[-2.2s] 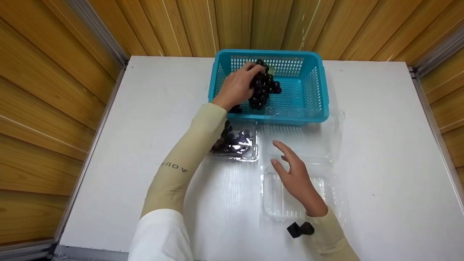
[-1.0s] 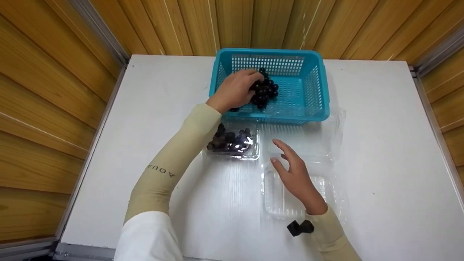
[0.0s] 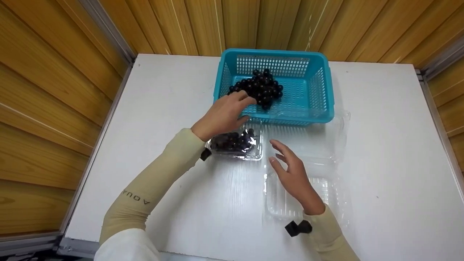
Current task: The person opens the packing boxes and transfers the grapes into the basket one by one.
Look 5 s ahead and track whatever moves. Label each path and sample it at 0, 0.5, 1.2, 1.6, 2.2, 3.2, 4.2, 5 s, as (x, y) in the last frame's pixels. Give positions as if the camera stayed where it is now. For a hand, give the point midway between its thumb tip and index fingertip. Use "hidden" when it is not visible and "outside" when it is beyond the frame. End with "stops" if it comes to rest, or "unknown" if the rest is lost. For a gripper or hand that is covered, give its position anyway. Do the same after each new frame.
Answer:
bunch of dark purple grapes: (233, 141) (233, 141) (233, 141) (233, 141) (233, 141) (230, 147) (228, 151) (228, 151)
small clear plastic clamshell box: (236, 141) (236, 141) (236, 141) (234, 141) (234, 142) (230, 144) (229, 148) (229, 149)
left hand: (257, 113) (247, 122) (241, 139) (240, 144) (241, 143) (239, 148) stops

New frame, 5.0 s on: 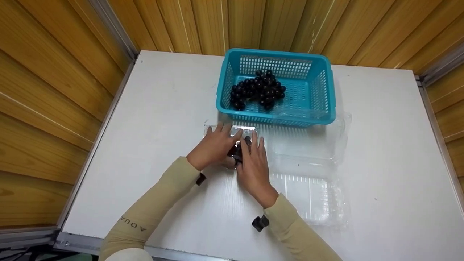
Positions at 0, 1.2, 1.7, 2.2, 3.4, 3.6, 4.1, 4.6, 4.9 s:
bunch of dark purple grapes: (230, 150) (229, 154) (228, 155) (228, 154) (225, 159) stops
small clear plastic clamshell box: (231, 147) (230, 148) (230, 149) (231, 146) (231, 139) stops
left hand: (244, 150) (239, 145) (243, 138) (244, 129) (252, 115) (253, 116) (249, 120) (249, 141) (244, 155)
right hand: (245, 153) (252, 148) (260, 142) (252, 149) (248, 159) stops

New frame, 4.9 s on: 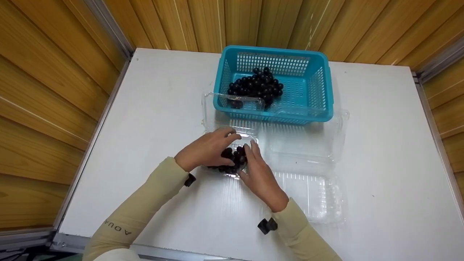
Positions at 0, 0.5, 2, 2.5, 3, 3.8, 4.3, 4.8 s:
bunch of dark purple grapes: (224, 159) (226, 158) (229, 156) (232, 150) (234, 141) (239, 127) (248, 117) (254, 105)
left hand: (241, 153) (239, 163) (237, 161) (240, 155) (237, 145) (241, 132) (251, 122) (259, 113)
right hand: (245, 161) (245, 161) (245, 160) (249, 153) (254, 150) (256, 149) (259, 148) (260, 149)

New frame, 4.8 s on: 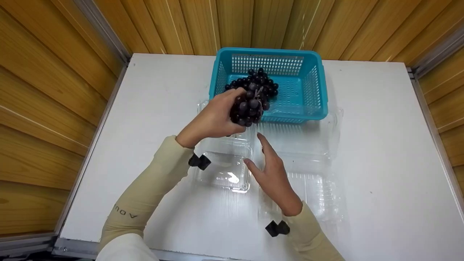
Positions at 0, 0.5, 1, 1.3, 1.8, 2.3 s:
bunch of dark purple grapes: (247, 106) (253, 94) (259, 84) (261, 77) (263, 67) (266, 62)
left hand: (252, 114) (259, 101) (264, 92) (267, 85) (270, 74) (273, 71)

